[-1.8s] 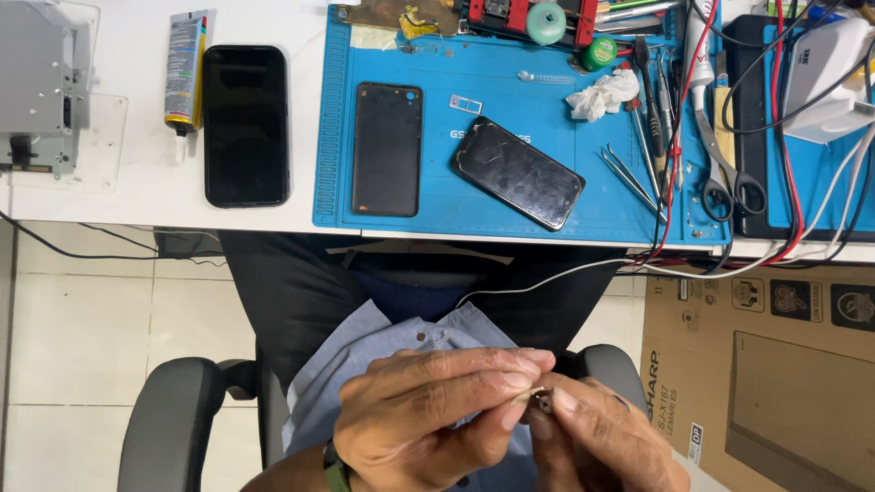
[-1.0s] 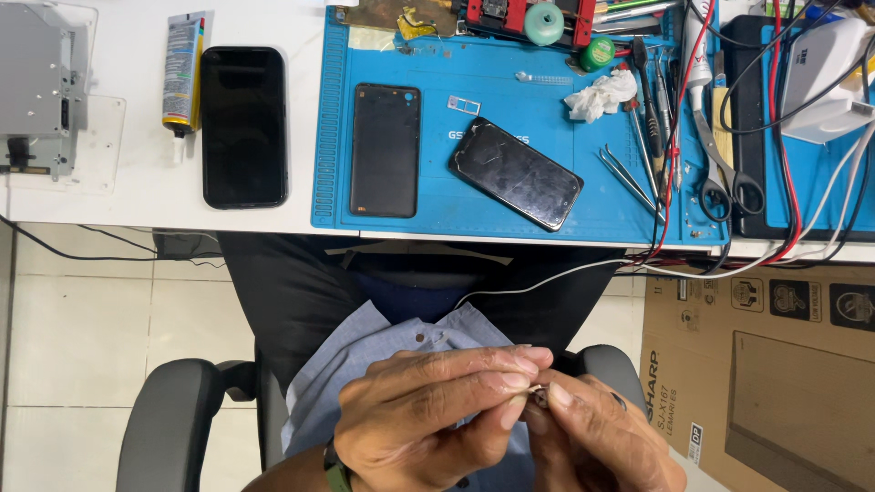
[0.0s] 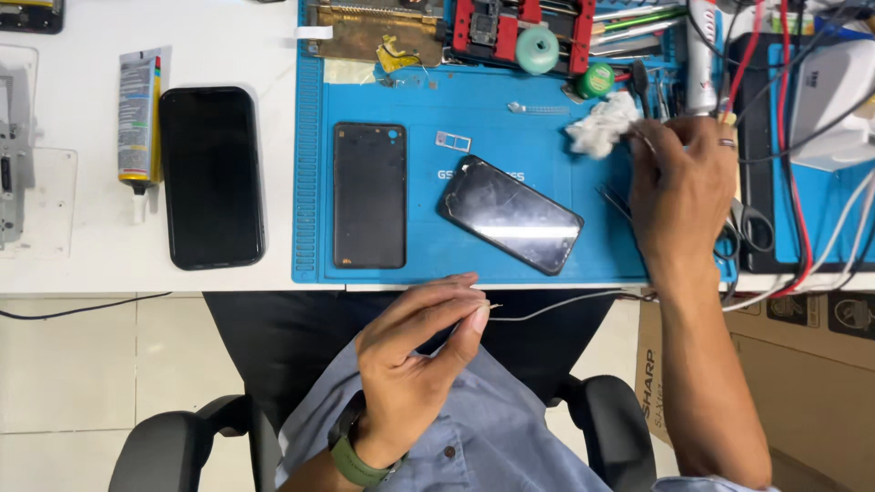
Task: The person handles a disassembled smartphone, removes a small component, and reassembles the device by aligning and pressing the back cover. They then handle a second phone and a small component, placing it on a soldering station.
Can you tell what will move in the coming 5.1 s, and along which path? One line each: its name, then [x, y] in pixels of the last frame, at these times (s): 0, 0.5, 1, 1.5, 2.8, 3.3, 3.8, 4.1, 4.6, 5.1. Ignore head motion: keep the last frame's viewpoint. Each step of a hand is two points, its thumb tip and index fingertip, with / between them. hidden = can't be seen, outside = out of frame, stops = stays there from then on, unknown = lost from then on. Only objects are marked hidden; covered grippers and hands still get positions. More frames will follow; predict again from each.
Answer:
dark phone back cover: [369, 195] [369, 195] [369, 195] [388, 191] [419, 361] [433, 394] [430, 437] [441, 451] [434, 473] [436, 473]
silver metal craft knife: [644, 141] [601, 192] stops
tiny metallic side button: [492, 306] [466, 258] [445, 230] [431, 233] [410, 303] [419, 335] [410, 379] [413, 386] [417, 398] [421, 410]
left hand: [484, 323]/[483, 316] [461, 264]/[461, 259] [428, 235]/[317, 139] [401, 231]/[357, 189] [460, 468]/[407, 278] outside/[426, 308] outside/[417, 352] outside/[421, 371] outside/[413, 382] outside/[416, 378]
right hand: [636, 153]/[636, 137] [479, 272]/[481, 263] [456, 242]/[461, 244] [438, 248]/[440, 247] [425, 321]/[428, 309] [433, 348]/[424, 335] [426, 402]/[420, 380] [436, 398]/[444, 390] [427, 412]/[438, 408] [434, 429]/[429, 409]

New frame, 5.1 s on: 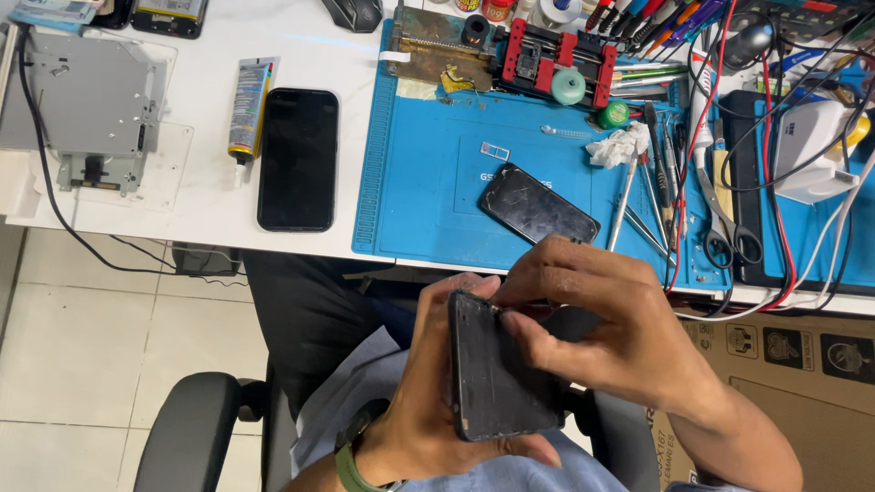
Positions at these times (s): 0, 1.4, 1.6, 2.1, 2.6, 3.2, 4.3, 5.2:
dark phone back cover: [500, 369] [509, 377] [508, 372] [482, 352] [460, 349] [477, 334] [503, 359] [510, 361]
smartphone with cracked screen: [540, 212] [540, 212] [540, 212] [540, 212] [540, 212] [540, 211] [483, 393] [496, 397]
tiny metallic side button: [496, 310] hidden hidden [477, 295] hidden hidden [482, 361] [492, 363]
left hand: [543, 474]/[488, 295] [542, 486]/[503, 299] [540, 477]/[496, 293] [526, 459]/[465, 276] [492, 435]/[446, 283] [440, 333]/[468, 293] [382, 386]/[497, 352] [440, 403]/[503, 357]
right hand: [508, 322]/[501, 313] [510, 320]/[514, 319] [505, 316]/[511, 319] [492, 311]/[493, 310] [517, 305]/[518, 290] [538, 256]/[565, 191] [520, 431]/[520, 408] [532, 440]/[531, 411]

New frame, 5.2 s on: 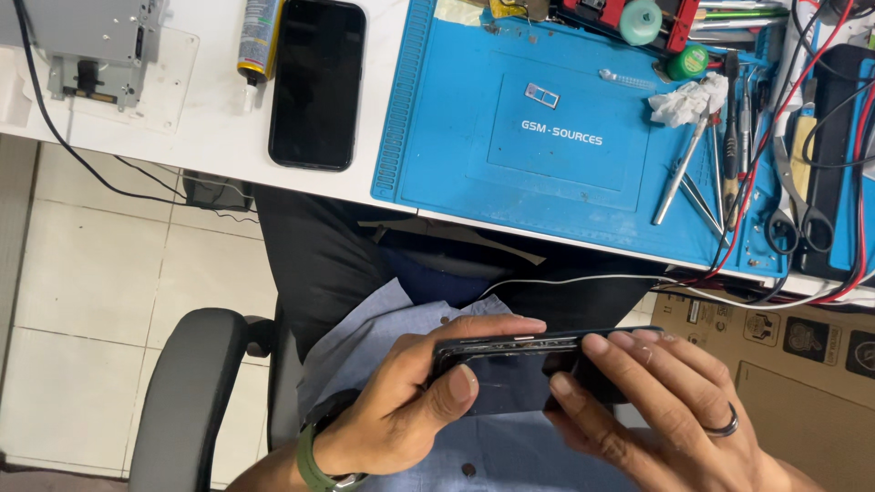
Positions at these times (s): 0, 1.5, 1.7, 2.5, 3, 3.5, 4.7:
dark phone back cover: [544, 338] [548, 342] [545, 333] [462, 198] [452, 197] [449, 204] [453, 195]
smartphone with cracked screen: [530, 379] [537, 378] [529, 371] [568, 169] stops
left hand: [470, 383]/[538, 333] [504, 387]/[539, 330] [468, 389]/[538, 322] [446, 195]/[444, 181] [442, 187]/[434, 160] [445, 189]/[441, 163] [386, 184]/[393, 178]
right hand: [555, 421]/[560, 392] [552, 411]/[557, 397] [552, 404]/[558, 380] [558, 191]/[554, 178] [474, 196]/[469, 181] [473, 196]/[460, 173] [486, 201]/[471, 188]

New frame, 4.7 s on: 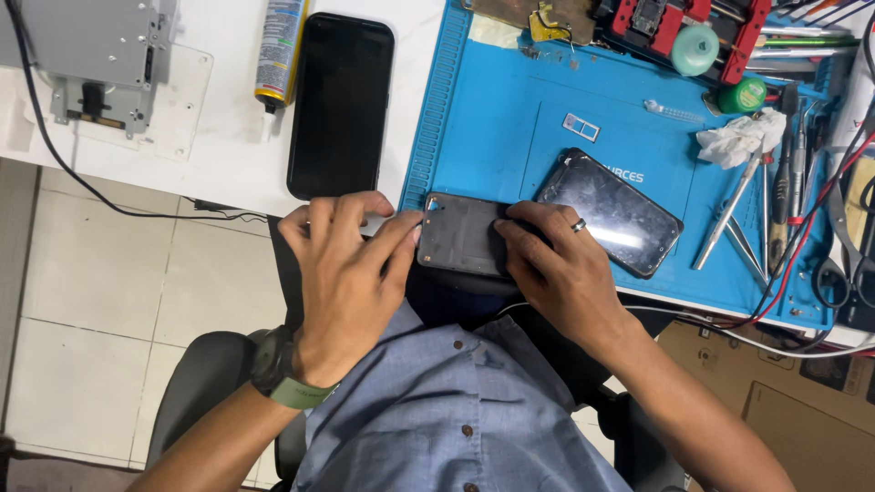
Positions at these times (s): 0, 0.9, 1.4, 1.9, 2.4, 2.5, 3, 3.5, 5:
tiny metallic side button: hidden hidden hidden [440, 239] hidden hidden hidden [490, 212] [476, 206]
left hand: [412, 232]/[421, 225] [431, 242]/[436, 210] [416, 262]/[453, 256] [413, 239]/[446, 232] [443, 223]/[445, 231] [457, 235]/[459, 244] [472, 258]/[484, 261] [475, 199]/[484, 190] [469, 203]/[469, 213]
right hand: [516, 245]/[501, 232] [515, 246]/[503, 233] [516, 246]/[504, 233] [517, 248]/[504, 233] [500, 257]/[494, 238] [486, 266]/[486, 243] [484, 259]/[484, 256] [507, 227]/[504, 228] [488, 218]/[489, 206]

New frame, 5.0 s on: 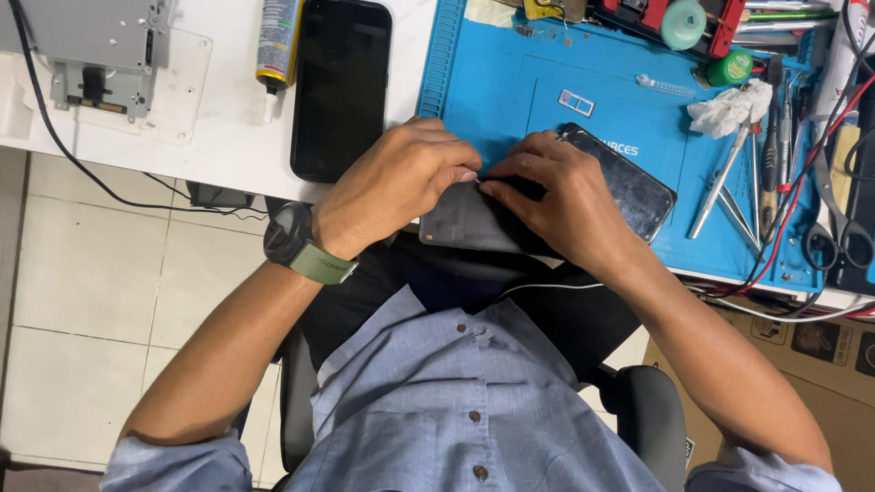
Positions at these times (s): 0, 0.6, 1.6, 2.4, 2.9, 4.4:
dark phone back cover: [484, 220] [476, 219] [476, 220] [470, 221] stops
left hand: [472, 177]/[472, 188] [460, 181]/[482, 173] [464, 189]/[476, 168] [469, 185]/[479, 174] [466, 182]/[479, 178] [459, 184]/[465, 181]
right hand: [490, 193]/[491, 181] [488, 188]/[496, 184] [499, 195]/[501, 188] [495, 217]/[487, 195] [494, 221]/[487, 197] [511, 217]/[490, 188]

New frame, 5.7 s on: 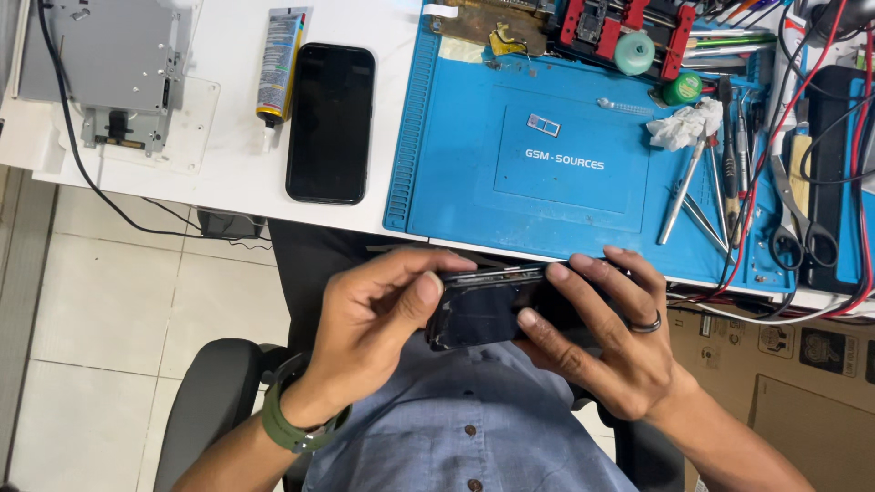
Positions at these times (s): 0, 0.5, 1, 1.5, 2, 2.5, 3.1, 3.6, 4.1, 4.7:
dark phone back cover: [533, 268] [537, 338] [531, 325] [538, 343] [541, 342] [541, 392] [503, 381] [503, 392] [506, 397] [511, 402]
smartphone with cracked screen: [517, 309] [534, 359] [520, 366] [527, 379] [529, 378] [542, 414] [504, 402] [503, 406] [506, 408] [511, 411]
tiny metallic side button: [513, 269] [515, 340] [509, 327] [515, 343] [518, 345] [528, 393] hidden hidden hidden hidden
left hand: [437, 287]/[467, 276] [455, 392]/[480, 340] [417, 350]/[483, 324] [416, 359]/[484, 345] [436, 390]/[487, 337] [490, 423]/[495, 380] [476, 401]/[480, 379] [484, 412]/[492, 390] [492, 420]/[497, 391] [495, 428]/[500, 393]
right hand: [522, 352]/[524, 324] [529, 378]/[528, 381] [558, 411]/[528, 389] [561, 426]/[536, 405] [554, 412]/[537, 401] [564, 445]/[569, 370] [525, 426]/[525, 376] [527, 439]/[533, 386] [528, 443]/[539, 398] [528, 445]/[539, 407]

